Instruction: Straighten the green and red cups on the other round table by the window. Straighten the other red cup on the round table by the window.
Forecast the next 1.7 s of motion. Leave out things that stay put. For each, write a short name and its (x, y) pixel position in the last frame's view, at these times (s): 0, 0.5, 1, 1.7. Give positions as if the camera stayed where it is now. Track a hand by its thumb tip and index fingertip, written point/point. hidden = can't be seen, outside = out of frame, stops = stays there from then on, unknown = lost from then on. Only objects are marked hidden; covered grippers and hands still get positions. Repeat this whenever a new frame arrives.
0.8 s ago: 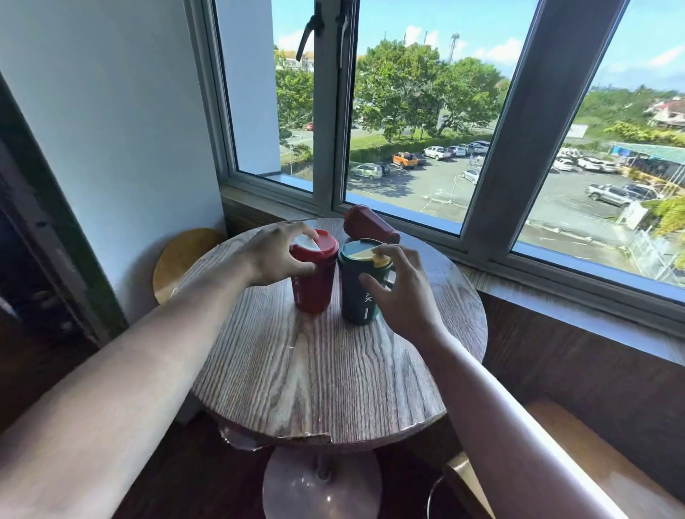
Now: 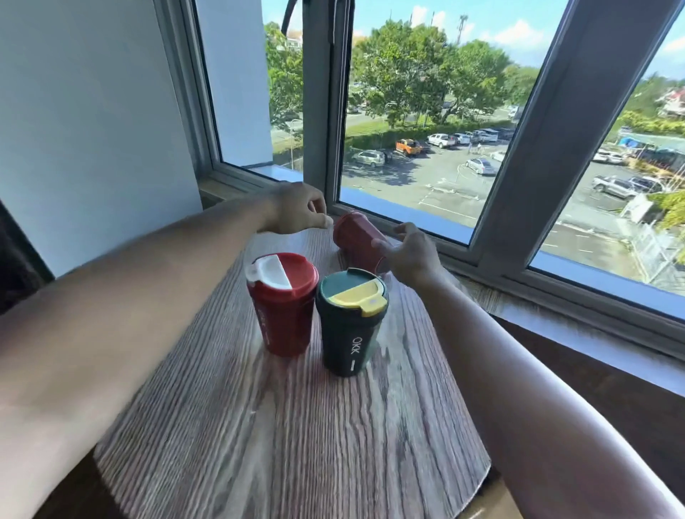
red cup with white lid flap: (361, 241) (354, 242) (338, 218) (341, 249)
left hand: (332, 224)/(322, 222) (336, 207)/(323, 209) (345, 168)/(336, 198) (346, 221)/(339, 228)
right hand: (375, 240)/(395, 231) (366, 248)/(375, 246) (362, 241)/(361, 226) (359, 231)/(356, 233)

